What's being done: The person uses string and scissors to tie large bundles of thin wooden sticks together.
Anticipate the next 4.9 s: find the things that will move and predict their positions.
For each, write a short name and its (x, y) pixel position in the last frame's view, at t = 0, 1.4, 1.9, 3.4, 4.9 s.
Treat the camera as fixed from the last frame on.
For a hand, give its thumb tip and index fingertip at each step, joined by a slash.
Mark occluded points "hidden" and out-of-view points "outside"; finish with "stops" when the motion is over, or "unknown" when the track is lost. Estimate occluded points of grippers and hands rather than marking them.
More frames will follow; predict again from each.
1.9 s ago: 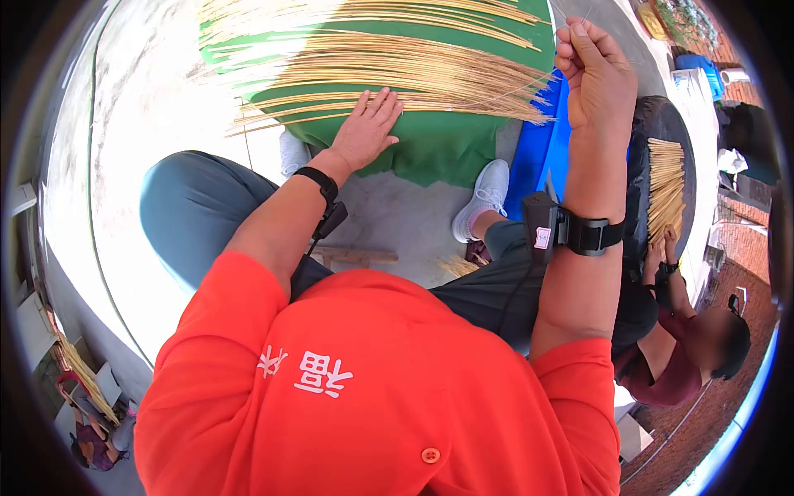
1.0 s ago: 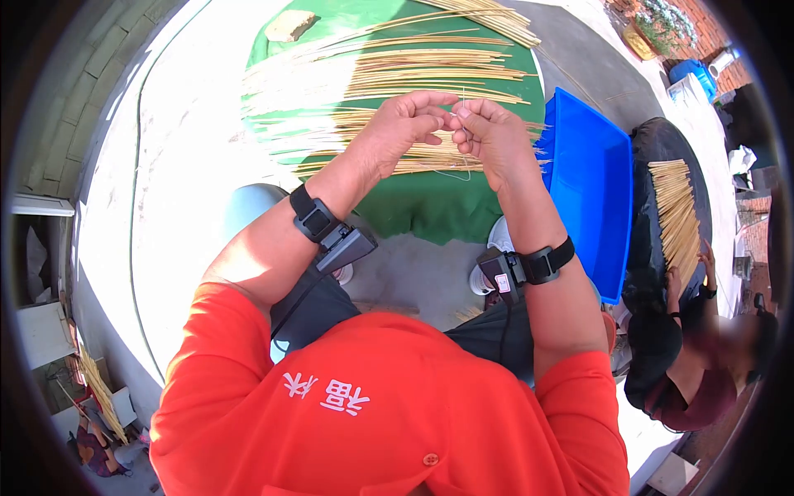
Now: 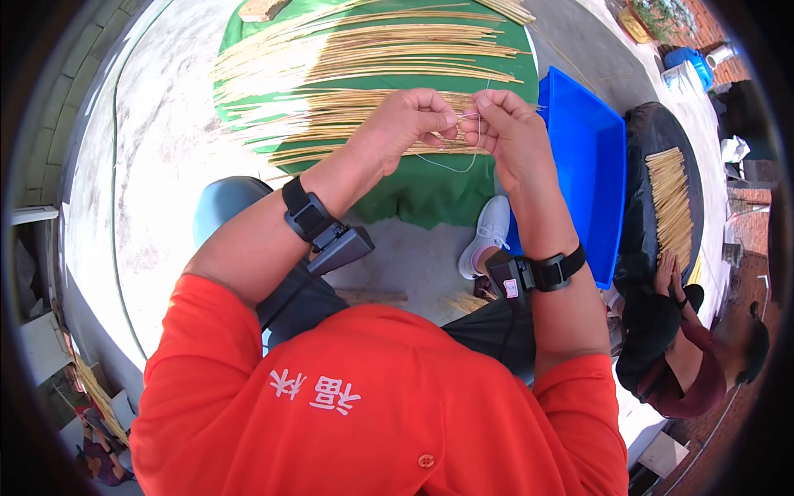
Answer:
needle with white string: (478, 122) (415, 158) (412, 155) (405, 151) hidden
bundle of thin wooden sticks: (372, 122) (384, 119) (386, 117) (392, 116) (393, 114)
left hand: (450, 115)/(450, 121) (387, 144)/(386, 142) (386, 143)/(387, 141) (395, 137)/(393, 134) (394, 138)/(390, 136)
right hand: (485, 92)/(479, 96) (416, 152)/(413, 153) (409, 151)/(408, 156) (404, 154)/(402, 157) unknown

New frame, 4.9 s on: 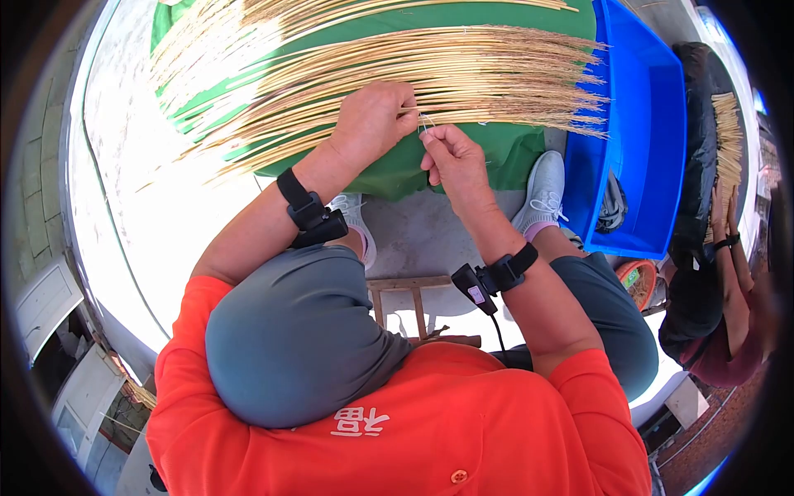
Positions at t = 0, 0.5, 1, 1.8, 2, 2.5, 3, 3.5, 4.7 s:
needle with white string: hidden hidden (424, 124) (421, 124) (420, 124) (421, 124) (420, 123) (436, 132) (537, 48)
bundle of thin wooden sticks: (403, 72) (402, 73) (401, 73) (400, 73) (399, 73) (396, 76) (394, 78) (388, 79) (380, 84)

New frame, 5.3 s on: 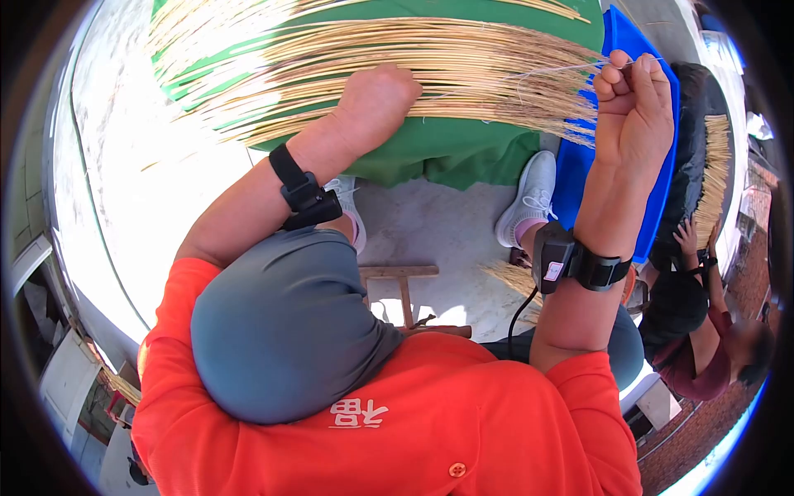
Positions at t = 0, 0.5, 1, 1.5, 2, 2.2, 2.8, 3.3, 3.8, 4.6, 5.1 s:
needle with white string: (571, 68) (569, 78) (440, 110) (439, 118) (441, 122) (440, 122) (432, 117) (430, 117) (429, 113) stops
left hand: (402, 95)/(403, 95) (406, 102)/(405, 99) (411, 99)/(411, 93) stops
right hand: (647, 62)/(640, 56) (594, 57)/(584, 53) (441, 110)/(439, 114) (436, 117)/(435, 119) (439, 119)/(437, 123) (437, 121)/(436, 126) (430, 125)/(431, 128) (431, 125)/(430, 129) (427, 128)/(427, 129) (425, 122)/(424, 125) (425, 111)/(424, 116)

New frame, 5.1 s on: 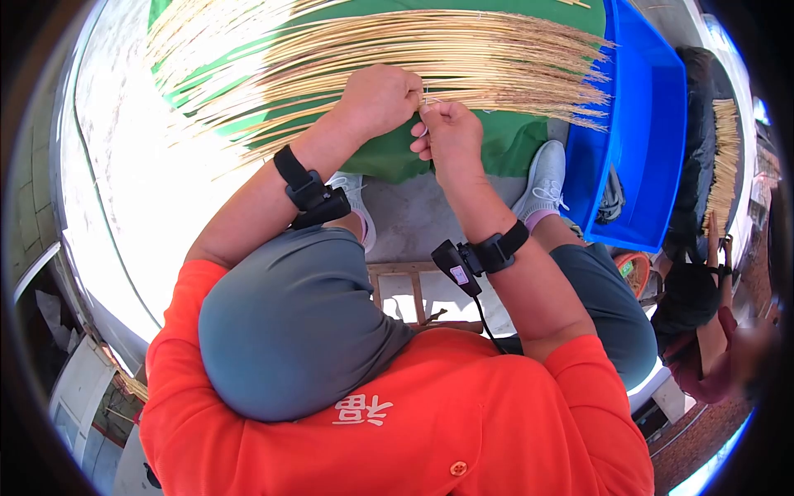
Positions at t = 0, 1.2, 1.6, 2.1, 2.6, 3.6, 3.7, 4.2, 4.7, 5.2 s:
needle with white string: (426, 103) (456, 59) (540, 40) (543, 55) (569, 60) (454, 116) (454, 117) (436, 105) (435, 104) (429, 100)
bundle of thin wooden sticks: (403, 56) (388, 51) (388, 50) (393, 49) (397, 51) stops
left hand: (414, 92)/(406, 99) (406, 86)/(406, 82) (406, 89)/(401, 86) (405, 91)/(403, 88) (401, 83)/(398, 75) (392, 85)/(395, 78) (395, 83)/(396, 77) (401, 81)/(405, 73) (411, 82)/(408, 72) (412, 83)/(404, 78)
right hand: (424, 103)/(424, 109) (506, 10)/(497, 12) (619, 23)/(610, 23) (621, 41)/(615, 40) (593, 42)/(586, 41) (456, 89)/(453, 94) (454, 93)/(451, 98) (437, 102)/(436, 106) (433, 105)/(433, 109) (426, 107)/(426, 113)

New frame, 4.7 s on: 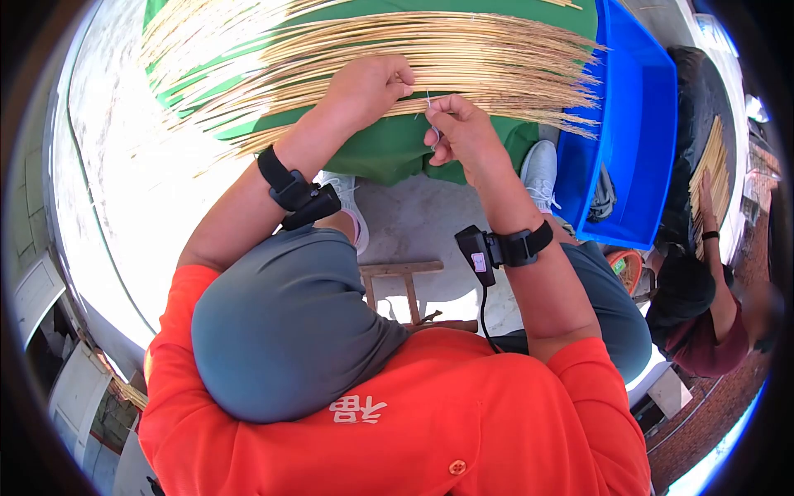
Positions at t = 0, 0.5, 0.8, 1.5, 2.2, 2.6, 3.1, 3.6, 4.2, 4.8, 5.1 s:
needle with white string: (429, 107) (424, 103) (423, 102) (419, 102) (420, 101) (420, 99) (419, 102) (418, 100) (424, 97) (426, 108) (423, 88)
bundle of thin wooden sticks: (395, 55) (394, 55) (393, 55) (393, 56) (390, 56) (389, 56) (387, 57) (384, 57) (380, 58) stops
right hand: (427, 108)/(427, 112) (420, 110)/(420, 115) (420, 110)/(419, 115) (415, 110)/(416, 114) (418, 107)/(416, 111) (419, 107)/(416, 112) (418, 102)/(419, 108) (422, 111)/(424, 111) (429, 87)/(432, 91) (414, 78)/(422, 80) (436, 36)/(438, 44)

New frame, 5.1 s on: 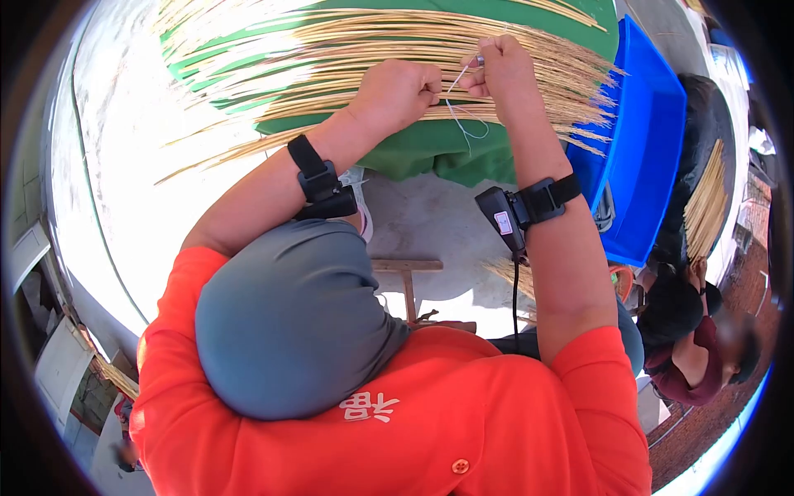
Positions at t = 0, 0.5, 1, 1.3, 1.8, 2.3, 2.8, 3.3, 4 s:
needle with white string: (455, 89) (551, 62) (560, 67) (564, 74) (581, 91) (470, 107) (459, 106) stops
bundle of thin wooden sticks: (413, 56) (418, 56) (423, 57) (422, 57) (424, 56) stops
right hand: (476, 41)/(475, 48) (631, 58)/(615, 51) (639, 65)/(631, 60) (647, 73)/(642, 72) (609, 73)/(602, 73) (471, 100)/(467, 104) (459, 114)/(456, 116) stops

